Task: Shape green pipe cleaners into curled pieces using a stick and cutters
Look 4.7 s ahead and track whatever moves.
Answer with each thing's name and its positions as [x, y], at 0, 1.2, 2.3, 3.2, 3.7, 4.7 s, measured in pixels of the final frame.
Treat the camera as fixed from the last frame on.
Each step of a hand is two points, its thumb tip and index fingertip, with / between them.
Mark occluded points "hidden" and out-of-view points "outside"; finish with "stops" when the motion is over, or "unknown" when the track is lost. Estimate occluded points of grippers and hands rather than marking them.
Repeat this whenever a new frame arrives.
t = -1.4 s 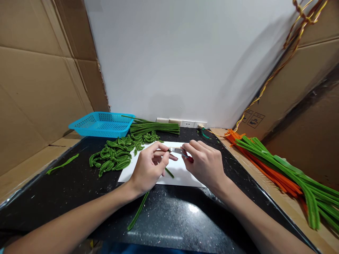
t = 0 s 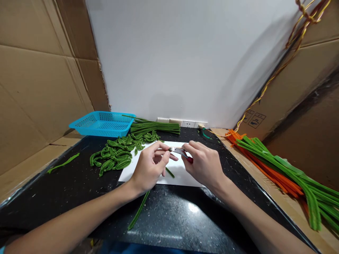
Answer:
red-handled cutters: [183, 153] [184, 154] [185, 154] [189, 156] [196, 145] [185, 165]
small folded green pipe cleaner piece: [169, 150] [169, 151] [170, 149] [174, 157] [174, 153] [177, 155]
left hand: [173, 151]/[170, 154] [173, 154]/[170, 155] [173, 152]/[171, 154] [179, 158]/[174, 156] [177, 156]/[171, 154] [178, 153]/[176, 153]
right hand: [184, 152]/[185, 154] [187, 152]/[186, 156] [185, 155]/[185, 158] [176, 156]/[180, 163] [183, 149]/[184, 151] [181, 161]/[179, 160]

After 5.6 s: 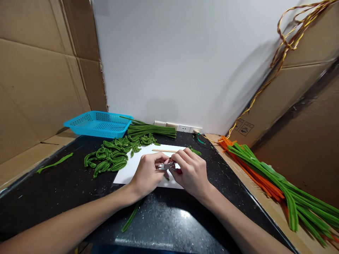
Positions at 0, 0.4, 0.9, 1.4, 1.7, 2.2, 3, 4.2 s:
small folded green pipe cleaner piece: [169, 161] [170, 154] [169, 160] [171, 158] [171, 157] [171, 160] [174, 159] [172, 156]
left hand: [168, 170]/[174, 168] [169, 161]/[171, 159] [165, 167]/[165, 169] [168, 165]/[168, 167] [171, 157]/[169, 167] [173, 155]/[169, 169] [176, 158]/[172, 166] [174, 157]/[169, 163]

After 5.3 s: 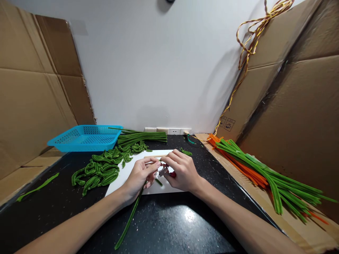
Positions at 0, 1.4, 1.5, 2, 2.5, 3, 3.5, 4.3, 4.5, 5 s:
red-handled cutters: [167, 173] [164, 174] [164, 174] [164, 175] [164, 175] [164, 176] stops
small folded green pipe cleaner piece: [162, 162] hidden hidden hidden hidden hidden [154, 158] [155, 163] stops
left hand: [162, 162]/[159, 166] [158, 163]/[150, 172] [159, 164]/[149, 174] [159, 159]/[156, 167] [155, 155]/[156, 160] [158, 158]/[157, 161] [155, 154]/[157, 161] [155, 159]/[153, 167] stops
right hand: [165, 170]/[161, 164] [166, 171]/[162, 169] [165, 171]/[163, 169] [166, 171]/[162, 169] [165, 172]/[163, 170] [163, 172]/[162, 171] [161, 173]/[161, 172] [161, 175]/[156, 167] [161, 176]/[156, 168] [161, 177]/[157, 170]

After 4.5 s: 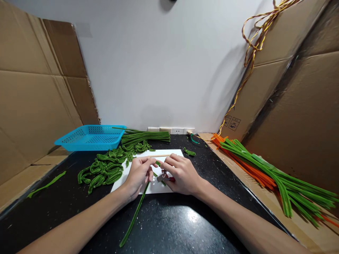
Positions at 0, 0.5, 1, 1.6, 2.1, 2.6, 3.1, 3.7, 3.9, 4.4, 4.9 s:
red-handled cutters: [166, 178] [165, 178] [165, 178] [170, 166] [165, 167] stops
small folded green pipe cleaner piece: [158, 163] [159, 163] [159, 163] [150, 155] [153, 157] [152, 155] hidden hidden hidden hidden hidden
left hand: [158, 158]/[156, 166] [159, 158]/[157, 166] [158, 158]/[157, 166] [148, 152]/[148, 160] [152, 153]/[152, 162] [151, 152]/[150, 160] [139, 150]/[137, 154] [128, 148]/[128, 143] [128, 149]/[127, 143] [129, 148]/[127, 145] [129, 147]/[129, 146]
right hand: [164, 176]/[159, 168] [164, 177]/[160, 170] [165, 177]/[162, 172] [164, 167]/[172, 166] [162, 170]/[167, 166] [163, 169]/[164, 164] [163, 168]/[165, 166] [167, 160]/[166, 159] [166, 161]/[165, 158] [166, 163]/[163, 156] [164, 165]/[161, 162]

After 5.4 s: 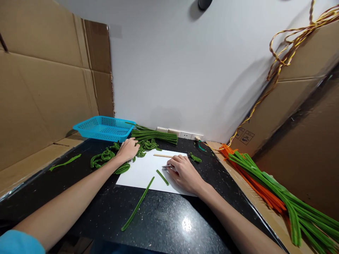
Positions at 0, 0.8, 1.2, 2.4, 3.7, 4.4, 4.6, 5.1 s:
long green pipe cleaner: hidden [157, 119] [149, 119] [158, 150] [172, 147] [165, 151] [161, 157] [166, 175]
left hand: [137, 144]/[138, 142] [142, 133]/[142, 123] [143, 138]/[141, 123] [178, 185]/[198, 183] [168, 157]/[168, 163] [165, 156]/[168, 150] [166, 159]/[171, 150] [175, 179]/[179, 162]
right hand: [168, 167]/[167, 168] [170, 166]/[167, 164] [170, 166]/[166, 163] [158, 184]/[148, 168] [172, 163]/[169, 145] [180, 157]/[178, 142] [178, 159]/[175, 147] [178, 162]/[173, 152]

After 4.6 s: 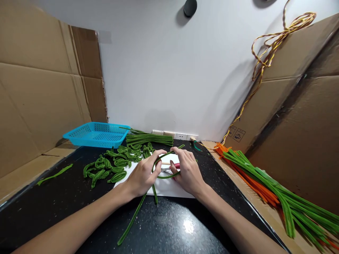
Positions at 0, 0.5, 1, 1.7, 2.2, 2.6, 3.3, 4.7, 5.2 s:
long green pipe cleaner: [156, 161] [163, 179] [164, 173] [167, 166] stops
left hand: [162, 163]/[166, 154] [172, 183]/[175, 165] [172, 176]/[174, 165] [168, 169]/[173, 163] [168, 171]/[172, 166] [167, 170]/[172, 163] [165, 169]/[170, 165] stops
right hand: [174, 162]/[170, 150] [174, 164]/[169, 155] [173, 166]/[167, 158] [171, 166]/[167, 156] [169, 167]/[165, 158] [172, 165]/[168, 158] [174, 162]/[171, 156] [171, 165]/[169, 166] [172, 165]/[169, 167]

